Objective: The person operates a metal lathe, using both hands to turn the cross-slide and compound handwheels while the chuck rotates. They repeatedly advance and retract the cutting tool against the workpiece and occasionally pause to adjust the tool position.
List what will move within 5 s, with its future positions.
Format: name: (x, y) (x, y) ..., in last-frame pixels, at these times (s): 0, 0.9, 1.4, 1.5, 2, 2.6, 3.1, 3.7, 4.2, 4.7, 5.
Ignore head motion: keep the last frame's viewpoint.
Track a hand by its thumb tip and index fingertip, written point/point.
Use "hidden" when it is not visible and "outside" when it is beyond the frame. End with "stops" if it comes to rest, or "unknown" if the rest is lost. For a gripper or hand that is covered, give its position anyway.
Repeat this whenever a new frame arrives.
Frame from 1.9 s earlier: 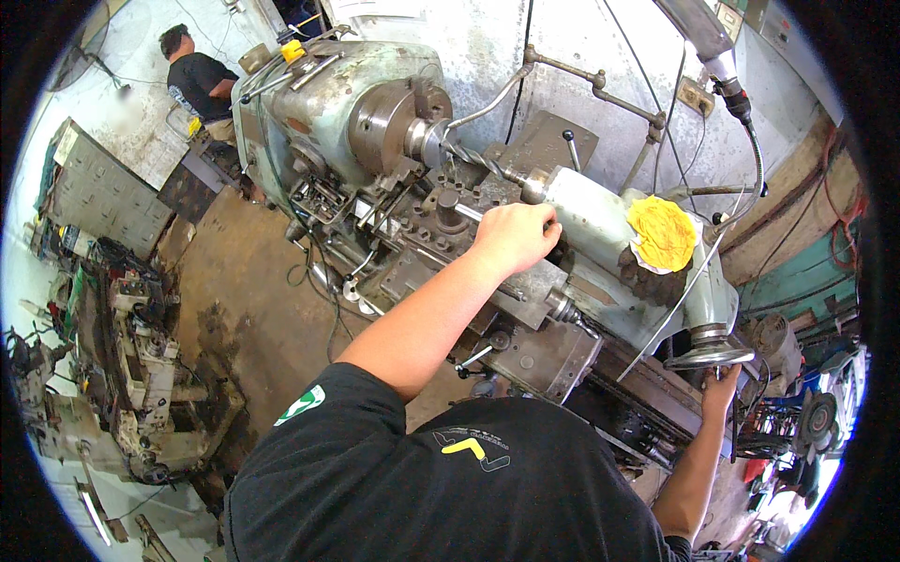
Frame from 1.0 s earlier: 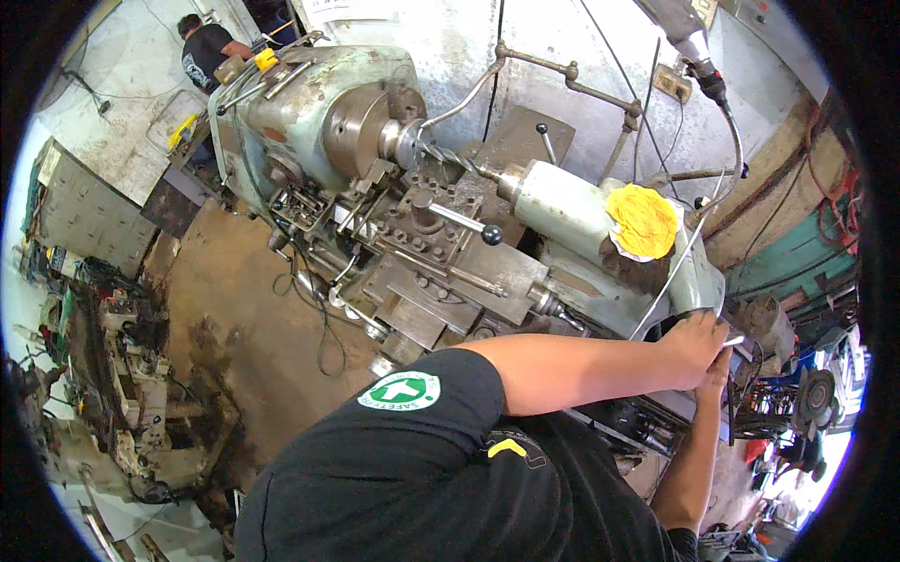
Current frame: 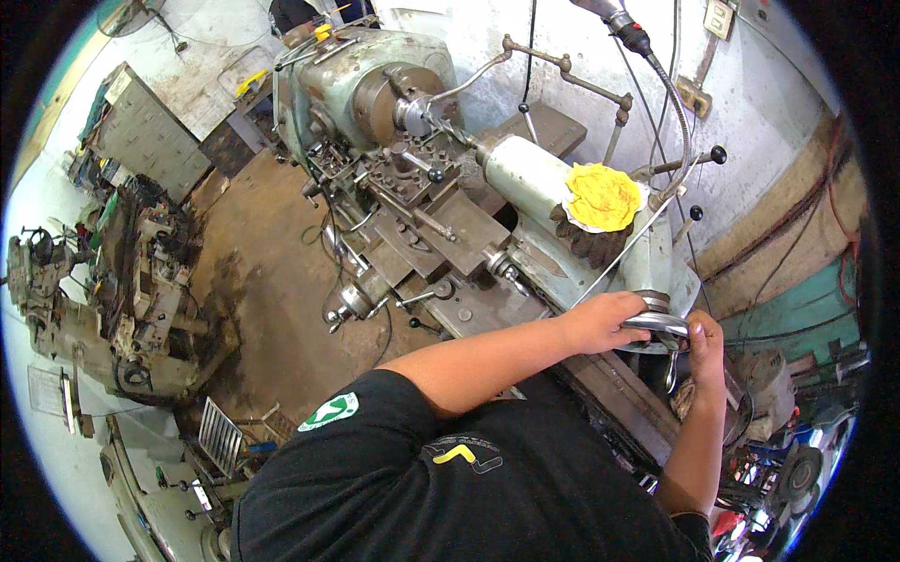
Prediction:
chrome tailstock handwheel: (655, 326) (650, 321) (649, 322) (649, 322) (648, 322) (644, 321) (642, 322) (637, 320) stops
left hand: (643, 340)/(639, 317) (636, 338)/(631, 313) (634, 337)/(628, 313) (633, 337)/(628, 314) (631, 337)/(630, 311) (626, 337)/(625, 313) (625, 335)/(622, 314) (620, 334)/(616, 315) stops
right hand: (695, 324)/(685, 336) (683, 318)/(687, 334) (679, 316)/(689, 332) (679, 316)/(689, 332) (678, 315)/(689, 331) (671, 313)/(686, 330) (668, 312)/(685, 331) (657, 313)/(675, 325) (659, 312)/(677, 325) (658, 310)/(678, 325) (648, 310)/(671, 323)

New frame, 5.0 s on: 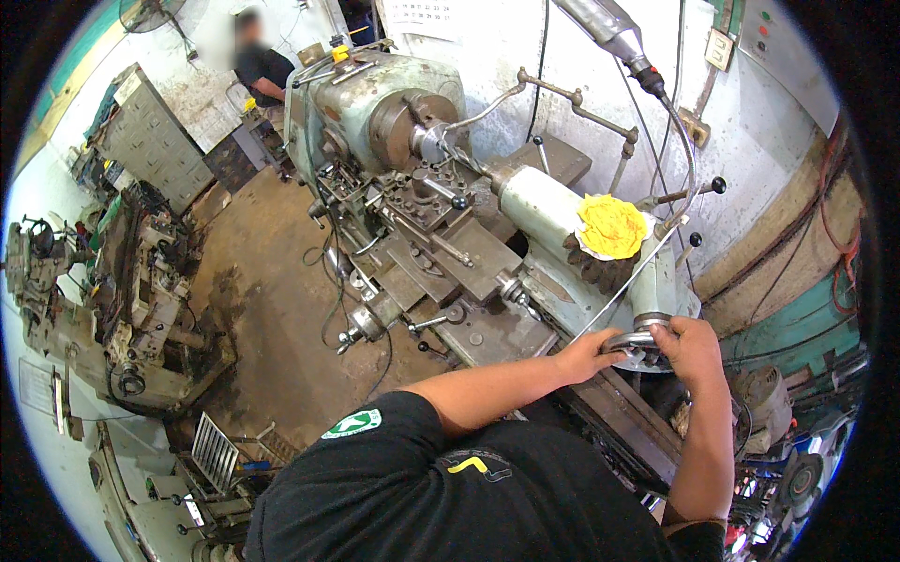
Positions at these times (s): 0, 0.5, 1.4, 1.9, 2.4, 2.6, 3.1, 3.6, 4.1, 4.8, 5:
chrome tailstock handwheel: (640, 343) (640, 343) (634, 341) (634, 342) (632, 343) (633, 343) (631, 343) (637, 344) (630, 323) (623, 325) (623, 324)
left hand: (622, 359)/(623, 338) (622, 360)/(624, 343) (624, 359)/(624, 342) (624, 361)/(626, 346) (624, 362)/(626, 349) (623, 361)/(627, 343) (623, 363)/(617, 355) (611, 354)/(619, 351) (610, 336)/(608, 330) stops
right hand: (655, 330)/(675, 342) (653, 330)/(670, 340) (641, 326)/(663, 337) (637, 325)/(659, 340) (635, 328)/(656, 337) (630, 330)/(653, 338) (623, 331)/(649, 338) (609, 338)/(636, 332) (646, 336)/(660, 325) (631, 338)/(658, 323) (629, 337)/(656, 323)

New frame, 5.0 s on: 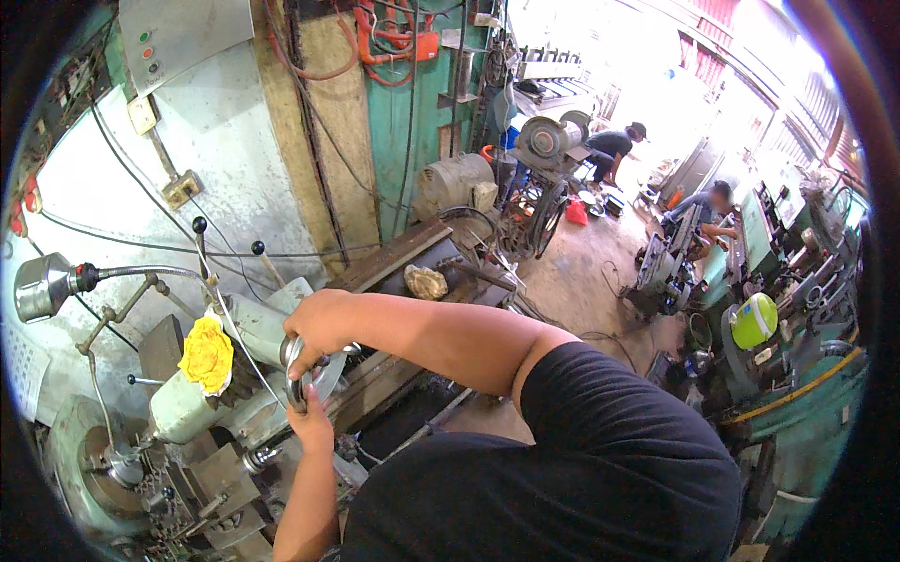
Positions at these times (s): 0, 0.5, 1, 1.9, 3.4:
chrome tailstock handwheel: (297, 371) (316, 365) (313, 368) (322, 356) (326, 348)
left hand: (309, 383)/(304, 375) (333, 376)/(329, 371) (331, 372)/(330, 369) (342, 367)/(338, 357) (327, 385)/(314, 374)
right hand: (300, 382)/(302, 337) (305, 381)/(311, 336) (307, 381)/(310, 338) (312, 397)/(309, 346) (314, 399)/(304, 362)

